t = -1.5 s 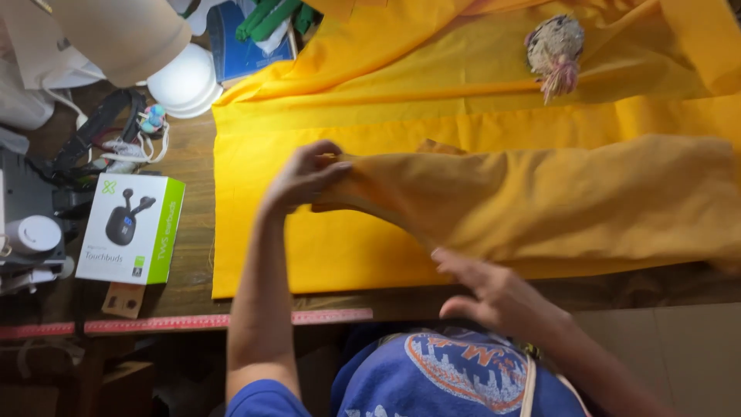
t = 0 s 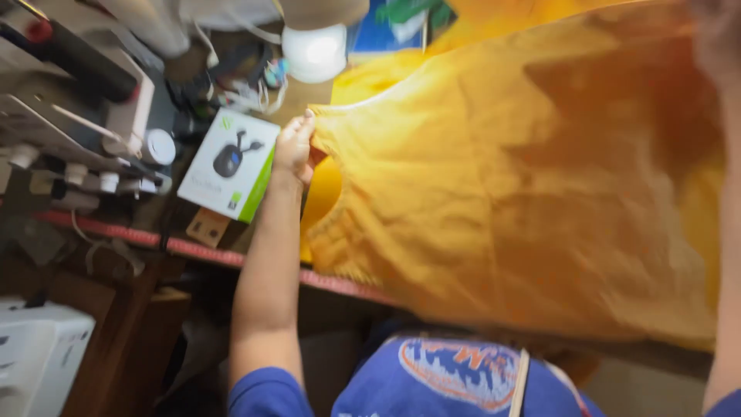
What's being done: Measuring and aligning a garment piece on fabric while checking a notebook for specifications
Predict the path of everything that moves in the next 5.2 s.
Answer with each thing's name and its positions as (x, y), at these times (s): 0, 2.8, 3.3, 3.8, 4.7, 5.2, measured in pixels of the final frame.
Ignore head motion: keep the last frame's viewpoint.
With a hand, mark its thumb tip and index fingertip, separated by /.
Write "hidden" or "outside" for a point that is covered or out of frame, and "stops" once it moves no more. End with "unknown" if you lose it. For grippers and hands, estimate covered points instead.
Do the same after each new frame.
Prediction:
mustard sleeveless garment: (521, 180) (530, 176) (500, 177) (526, 241) (553, 244) (532, 236)
left hand: (310, 113)/(319, 118) (343, 176)/(329, 161) (337, 170)/(322, 158) (338, 196)/(334, 173) (353, 197)/(346, 183) (342, 195)/(343, 191)

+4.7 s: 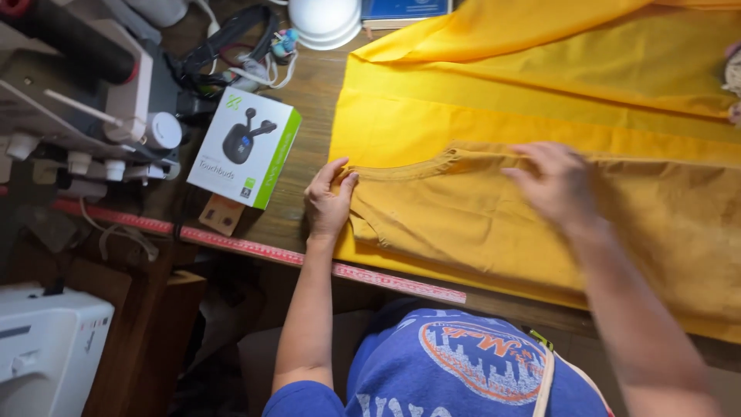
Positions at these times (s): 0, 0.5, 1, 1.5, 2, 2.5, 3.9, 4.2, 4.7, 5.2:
mustard sleeveless garment: (567, 226) (557, 217) (540, 212) (522, 208) (553, 217) (526, 219) (501, 230) (500, 228) (499, 238) (502, 238)
left hand: (354, 175)/(346, 160) (342, 173)/(343, 168) (424, 217)/(414, 176) (411, 203)/(376, 164) (428, 217)/(387, 161) (509, 273)/(521, 211) (413, 269)/(430, 240) (512, 235)/(520, 197) (722, 217)/(722, 197) (707, 233)/(721, 218)
right hand: (518, 167)/(523, 149) (457, 155)/(457, 146) (456, 147)/(458, 137) (455, 142)/(467, 133) (724, 214)/outside (715, 246)/(740, 254) (684, 287)/(677, 283) (695, 302)/(676, 292) (704, 312)/(715, 307) (707, 324)/(715, 321)

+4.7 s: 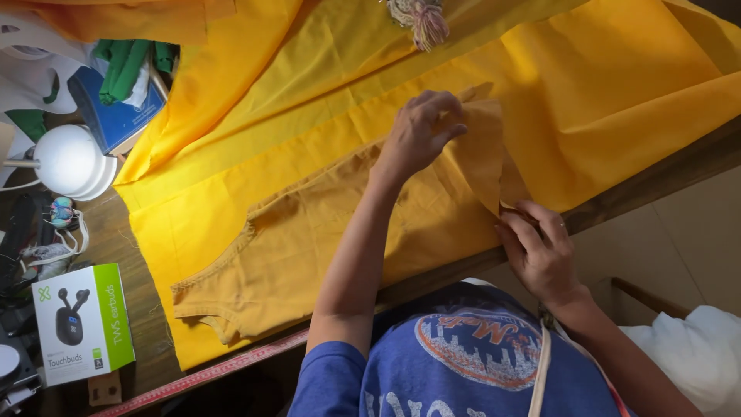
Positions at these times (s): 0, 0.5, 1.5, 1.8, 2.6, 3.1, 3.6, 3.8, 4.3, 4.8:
mustard sleeveless garment: (376, 232) (383, 228) (350, 222) (344, 225) (367, 197) (175, 277) stops
blue hardcover notebook: (116, 107) (116, 107) (116, 107) (116, 107) (116, 107) (116, 107) (116, 107) (110, 72) (135, 111) (179, 111)
left hand: (470, 131)/(461, 114) (446, 164)/(445, 147) (474, 122)/(462, 132) (476, 158)/(461, 143) (463, 82)/(469, 67) (126, 146)/(130, 140) (87, 127)/(100, 125) (97, 120)/(106, 117) (116, 140)/(121, 134) (193, 142)/(204, 135)
right hand: (500, 221)/(500, 214) (515, 226)/(515, 221) (509, 229)/(515, 215) (522, 212)/(533, 202) unknown

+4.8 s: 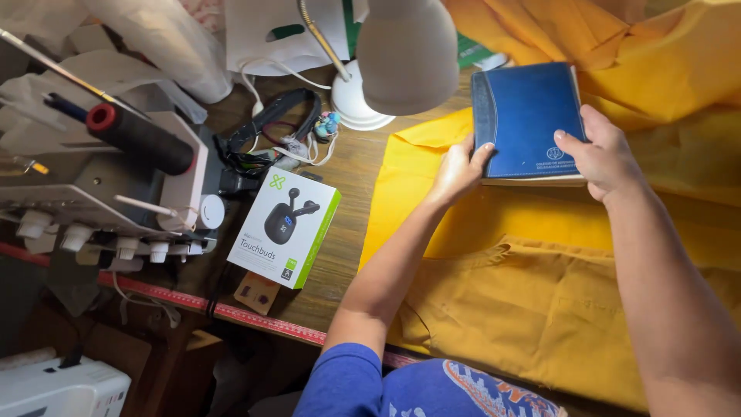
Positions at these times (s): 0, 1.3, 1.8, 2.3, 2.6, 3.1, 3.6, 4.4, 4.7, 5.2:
blue hardcover notebook: (527, 123) (466, 135) (468, 138) (469, 138) (470, 139) (470, 141) (492, 117) (449, 98) (445, 97) (445, 116)
black pen with white cap: hidden hidden (484, 104) (484, 104) (488, 95) (579, 98) hidden hidden hidden hidden
left hand: (490, 147)/(487, 144) (402, 165)/(388, 131) (401, 150)/(406, 155) (405, 157)/(400, 163) (407, 158)/(400, 165) (409, 155)/(400, 163) (407, 145)/(396, 152) (375, 138)/(368, 143) (376, 138)/(370, 145) (378, 141)/(373, 148)
right hand: (560, 130)/(565, 110) (479, 187)/(556, 163) (431, 216)/(440, 185) (496, 172)/(527, 147) (485, 119)/(501, 124) (585, 127)/(601, 133) (589, 134)/(582, 135) (479, 73)/(457, 83) (510, 71)/(471, 82) (516, 152)/(536, 121)

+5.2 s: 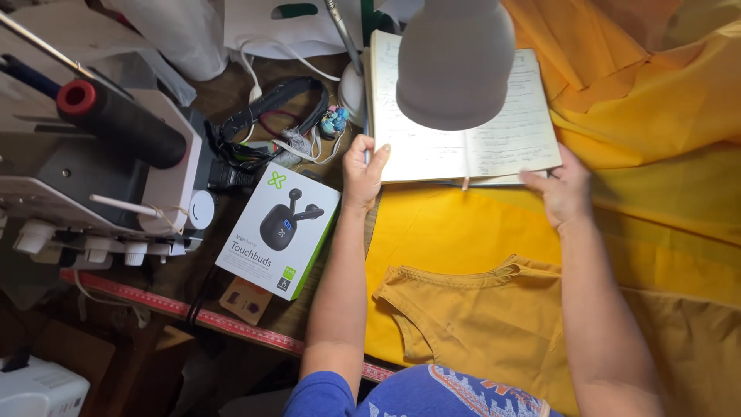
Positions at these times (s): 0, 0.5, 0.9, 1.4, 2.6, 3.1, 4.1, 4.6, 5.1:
mustard sleeveless garment: (556, 342) (556, 342) (556, 342) (556, 342) (556, 342) (556, 342) (582, 370) (561, 375) (587, 377)
blue hardcover notebook: (465, 127) (472, 130) (471, 130) (472, 128) (471, 127) (487, 112) (507, 118) stops
left hand: (388, 145)/(381, 152) (398, 150)/(390, 157) (393, 149)/(387, 157) (392, 149)/(386, 155) (393, 148)/(388, 155) (407, 124)/(401, 130) (406, 293)/(381, 266) (394, 278)/(383, 267) (386, 273)/(374, 278)
right hand: (528, 170)/(551, 139) (550, 180)/(579, 148) (549, 177)/(572, 151) (549, 179)/(566, 156) (549, 177)/(566, 155) (561, 158)/(579, 147) (525, 274)/(532, 256) (510, 266)/(517, 248) (630, 300)/(633, 287)

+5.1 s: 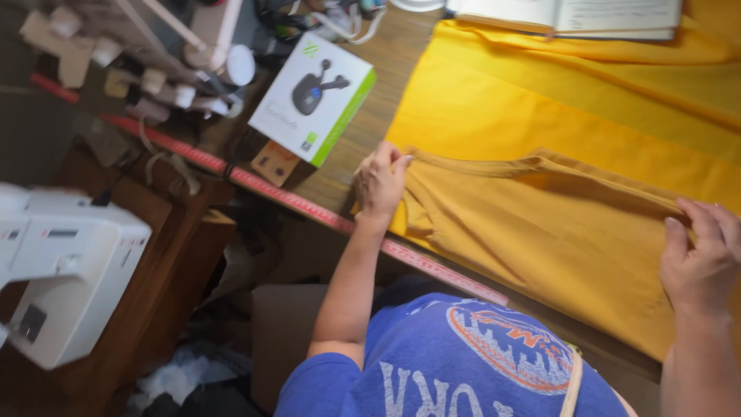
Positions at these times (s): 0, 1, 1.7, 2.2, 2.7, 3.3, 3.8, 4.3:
mustard sleeveless garment: (591, 249) (591, 249) (586, 248) (597, 239) (616, 227) (592, 237) (585, 243) (580, 244)
left hand: (409, 159)/(395, 162) (592, 251)/(602, 192) (578, 245)/(588, 188) (412, 177)/(385, 162) (394, 139)/(390, 142) (395, 146)/(393, 145) (399, 148)/(393, 150) (377, 170)/(365, 171)
right hand: (671, 215)/(677, 200) outside outside unknown

